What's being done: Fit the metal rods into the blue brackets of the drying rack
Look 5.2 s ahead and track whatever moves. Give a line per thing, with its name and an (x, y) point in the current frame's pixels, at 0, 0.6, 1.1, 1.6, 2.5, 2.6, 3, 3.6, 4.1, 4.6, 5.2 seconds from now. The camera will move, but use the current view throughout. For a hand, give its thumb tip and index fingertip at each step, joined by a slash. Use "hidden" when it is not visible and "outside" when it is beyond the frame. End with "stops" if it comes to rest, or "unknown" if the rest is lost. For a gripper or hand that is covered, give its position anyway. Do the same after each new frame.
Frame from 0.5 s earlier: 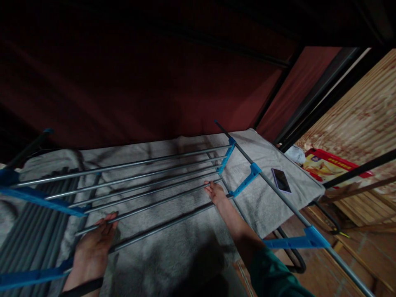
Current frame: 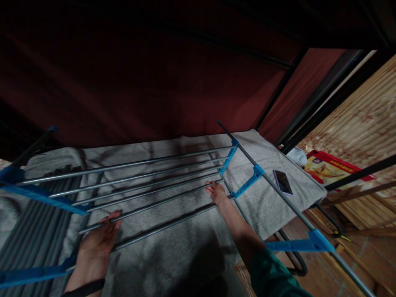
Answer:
gray metal rod: (159, 203) (159, 202) (163, 201) (169, 200) (169, 203) (169, 204) (171, 210) (169, 219) (167, 217) (160, 217) (131, 218)
left hand: (113, 224)/(106, 220) (115, 222)/(110, 218) (114, 219)/(111, 216) (115, 218)/(109, 218) (118, 220)/(111, 221) (117, 220)/(109, 225) (116, 221)/(112, 220) (120, 225)/(115, 224) (140, 221)/(135, 219) (144, 223)/(142, 217) (110, 226)/(107, 218)
right hand: (210, 182)/(213, 182) (209, 181)/(212, 183) (210, 183)/(213, 183) (212, 185)/(214, 185) (216, 189)/(217, 187) (216, 190)/(217, 188) (221, 198)/(222, 197) (219, 212)/(219, 212) stops

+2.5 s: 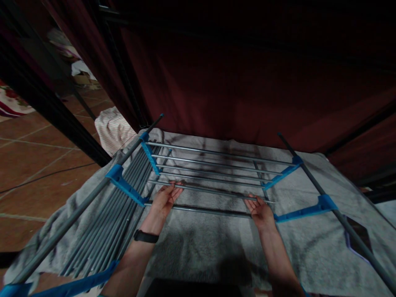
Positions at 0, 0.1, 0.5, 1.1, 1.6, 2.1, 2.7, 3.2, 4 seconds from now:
gray metal rod: (210, 191) (210, 192) (211, 198) (208, 204) (207, 202) (203, 198) (187, 188) (178, 181) (173, 172)
left hand: (175, 186)/(172, 185) (175, 186)/(171, 186) (175, 186)/(174, 184) (178, 189)/(176, 187) (193, 193)/(189, 190) (200, 195)/(196, 191) (185, 184)/(181, 179) (193, 188)/(184, 178) (201, 194)/(195, 183)
right hand: (255, 200)/(257, 198) (256, 201)/(258, 199) (259, 211)/(261, 211) (252, 224)/(253, 224) (254, 225)/(252, 223) (255, 226)/(251, 223) (256, 225)/(253, 224) (243, 227)/(242, 225) (228, 231)/(228, 226)

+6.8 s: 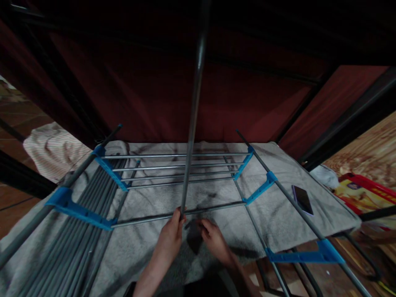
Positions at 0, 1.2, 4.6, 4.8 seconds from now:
gray metal rod: (192, 125) (193, 209) (206, 213) (209, 211)
left hand: (182, 219)/(185, 213) (135, 243)/(149, 228) unknown
right hand: (199, 228)/(193, 224) (245, 182)/(243, 177) (247, 192)/(247, 190) (248, 190)/(247, 188)

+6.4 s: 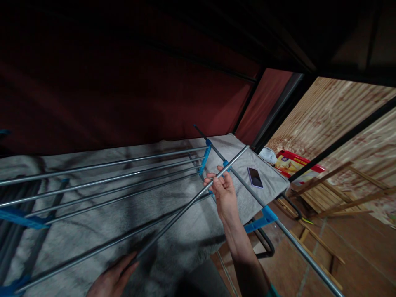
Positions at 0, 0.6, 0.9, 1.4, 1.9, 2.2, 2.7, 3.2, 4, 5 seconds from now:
gray metal rod: (197, 198) (197, 197) (195, 199) (193, 198) (194, 198) (196, 197) (197, 194) (199, 192) (202, 188) (204, 183)
left hand: (133, 264)/(140, 261) (139, 256)/(144, 250) unknown
right hand: (215, 177)/(218, 170) (207, 181)/(208, 177) (209, 180)/(210, 177) (206, 180)/(207, 177) (203, 181)/(204, 178) (204, 183)/(204, 179) (202, 182)/(202, 178) (199, 186)/(199, 181) (193, 196)/(193, 189) (183, 207)/(184, 201)

